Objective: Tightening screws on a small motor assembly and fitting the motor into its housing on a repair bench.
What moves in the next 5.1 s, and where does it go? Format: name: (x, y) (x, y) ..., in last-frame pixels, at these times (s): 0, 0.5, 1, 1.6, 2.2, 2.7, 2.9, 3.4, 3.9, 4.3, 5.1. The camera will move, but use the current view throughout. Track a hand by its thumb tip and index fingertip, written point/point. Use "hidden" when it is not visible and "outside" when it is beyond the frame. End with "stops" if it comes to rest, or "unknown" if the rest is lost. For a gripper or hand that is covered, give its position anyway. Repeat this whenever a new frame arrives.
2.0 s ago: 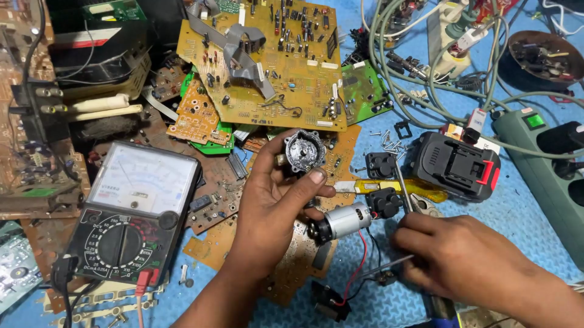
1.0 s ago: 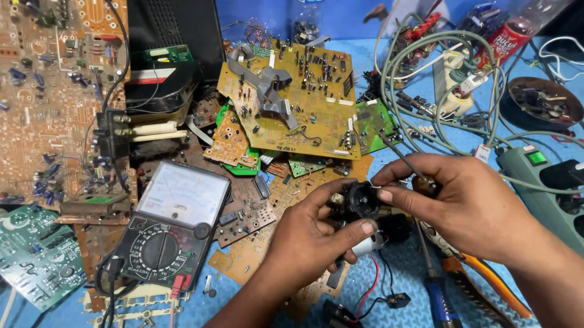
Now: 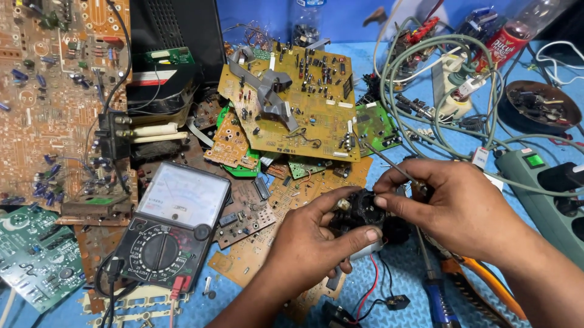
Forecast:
small amber-handled screwdriver: (412, 180) (417, 179) (419, 180) (421, 180) (418, 184) (466, 157) (492, 162) (486, 160) (472, 165) (470, 186) (465, 235)
left hand: (374, 234)/(362, 193) (375, 232)/(361, 194) (377, 232)/(361, 193) (379, 236)/(365, 192) (378, 234)/(364, 190) (371, 226)/(352, 183) (368, 221)/(346, 177) (373, 226)/(352, 183) (375, 227)/(357, 184) (377, 232)/(356, 180) (369, 233)/(362, 182)
right hand: (382, 201)/(380, 197) (383, 202)/(384, 196) (383, 203)/(383, 197) (384, 203)/(385, 198) (383, 204)/(385, 202) (465, 179)/(441, 131) (504, 181)/(535, 120) (508, 163)/(554, 93) (487, 170)/(525, 103) (506, 197)/(532, 139) (481, 257)/(468, 219)

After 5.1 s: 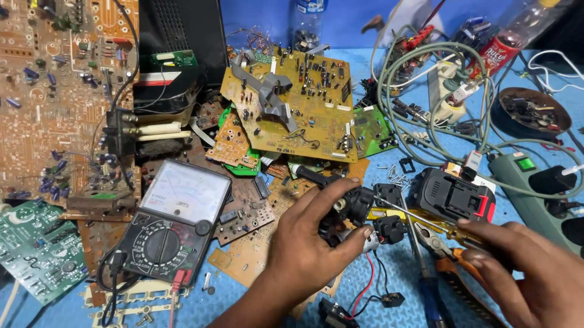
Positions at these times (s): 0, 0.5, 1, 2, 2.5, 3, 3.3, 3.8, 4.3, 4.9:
small amber-handled screwdriver: (456, 236) (430, 254) (415, 247) (410, 237) (409, 229) (412, 232) (414, 249) (415, 243) (409, 232) (407, 231)
left hand: (363, 232)/(357, 183) (355, 236)/(354, 197) (355, 238)/(350, 196) (355, 238)/(355, 197) (356, 235)/(352, 194) (358, 236)/(355, 196) (355, 236)/(353, 197) (357, 235)/(356, 197) (356, 235)/(353, 196) (357, 233)/(350, 195)
right hand: (472, 257)/(459, 220) (452, 266)/(417, 252) (429, 257)/(406, 257) (416, 257)/(407, 226) (418, 246)/(408, 220) (423, 253)/(409, 225) (415, 254)/(392, 252) (420, 245)/(386, 236) (417, 251)/(398, 215) (418, 252)/(397, 223)

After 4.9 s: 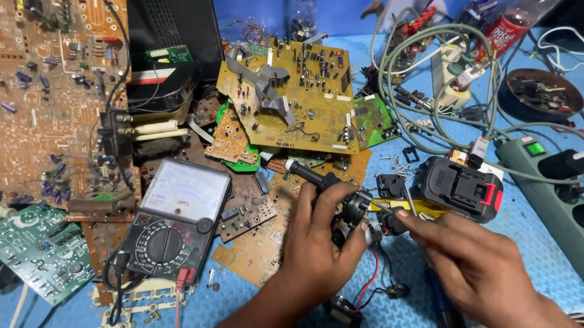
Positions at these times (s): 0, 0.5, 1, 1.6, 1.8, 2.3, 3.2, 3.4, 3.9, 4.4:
black plastic pump housing: (349, 203) (356, 207) (357, 210) (358, 214) (359, 212) (359, 213) (349, 201) (345, 195) (353, 199) (353, 202)
small amber-handled screwdriver: (412, 224) (416, 228) (429, 233) (425, 235) (420, 227) (415, 230) (436, 225) (434, 229) (412, 244) (405, 253)
left hand: (361, 228)/(353, 189) (365, 234)/(361, 193) (365, 237)/(363, 195) (366, 241)/(364, 196) (366, 239)/(365, 196) (367, 241)/(364, 197) (362, 222)/(352, 184) (364, 218)/(341, 173) (368, 226)/(350, 177) (366, 224)/(352, 182)
right hand: (424, 245)/(402, 217) (437, 251)/(413, 224) (433, 251)/(424, 224) (434, 238)/(401, 227) (441, 253)/(414, 220) (433, 252)/(408, 219) (439, 236)/(415, 205) (441, 253)/(425, 212) (431, 282)/(405, 234) (427, 292)/(402, 237)

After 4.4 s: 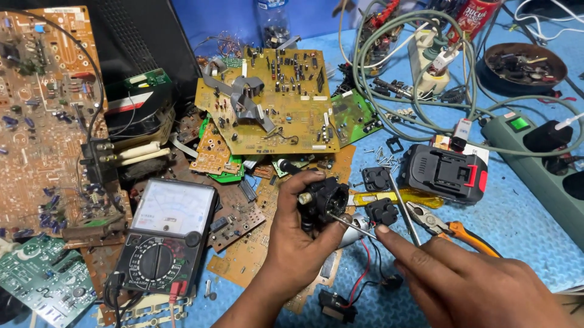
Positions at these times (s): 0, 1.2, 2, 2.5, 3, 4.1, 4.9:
black plastic pump housing: (325, 200) (315, 198) (324, 201) (307, 182) (321, 192) (306, 176) (366, 192)
small amber-handled screwdriver: (387, 242) (381, 228) (393, 233) (433, 243) (423, 241) (399, 250) hidden
left hand: (341, 219)/(321, 180) (329, 224)/(315, 179) (335, 225)/(324, 184) (312, 214)/(278, 144) (312, 208)/(294, 149) (298, 206)/(285, 151) (340, 209)/(336, 149)
right hand: (412, 278)/(382, 227) (390, 247)/(361, 221) (387, 239)/(361, 224) (436, 260)/(424, 235) (417, 258)/(415, 238) (396, 261)/(400, 241) (370, 219)/(376, 154)

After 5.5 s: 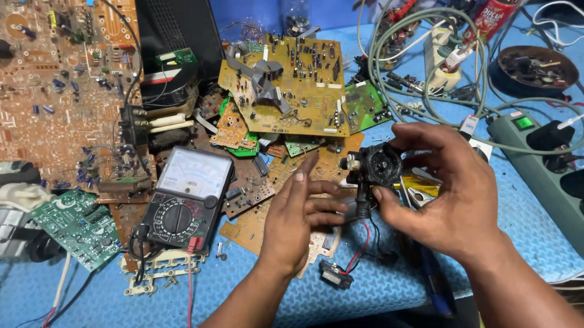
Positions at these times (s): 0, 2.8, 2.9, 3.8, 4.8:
black plastic pump housing: (377, 168) (404, 195) (406, 197) (360, 223) (273, 207)
right hand: (381, 190)/(396, 135) (425, 223)/(456, 160) (427, 224)/(460, 161) (369, 250)/(388, 187) (359, 218)/(342, 196)

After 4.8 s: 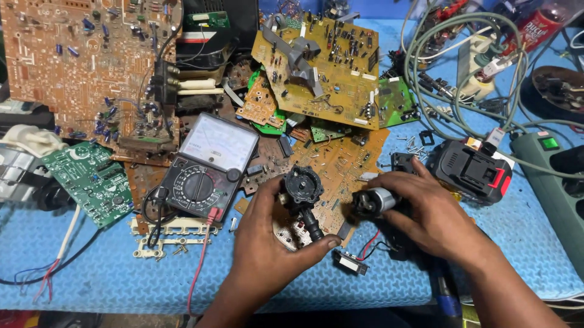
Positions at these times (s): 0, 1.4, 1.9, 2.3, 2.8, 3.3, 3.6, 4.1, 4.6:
black plastic pump housing: (301, 190) (342, 202) (342, 202) (345, 204) (350, 207) (353, 208) (344, 206) (350, 209) (363, 214)
silver DC motor with wires and switch: (375, 201) (422, 208) (425, 210) (424, 210) (426, 212) (425, 213) (416, 213) (419, 211) (432, 216)
left hand: (333, 240)/(290, 184) (363, 253)/(333, 183) (364, 253)/(333, 183) (365, 255)/(336, 184) (368, 261)/(341, 186) (369, 260)/(344, 187) (357, 250)/(334, 183) (358, 246)/(338, 187) (368, 257)/(351, 187)
right hand: (382, 214)/(368, 189) (405, 216)/(414, 185) (409, 217)/(417, 188) (410, 213)/(416, 188) (412, 219)/(422, 188) (409, 225)/(423, 190) (404, 233)/(418, 193) (414, 238)/(429, 194) (429, 241)/(445, 198)

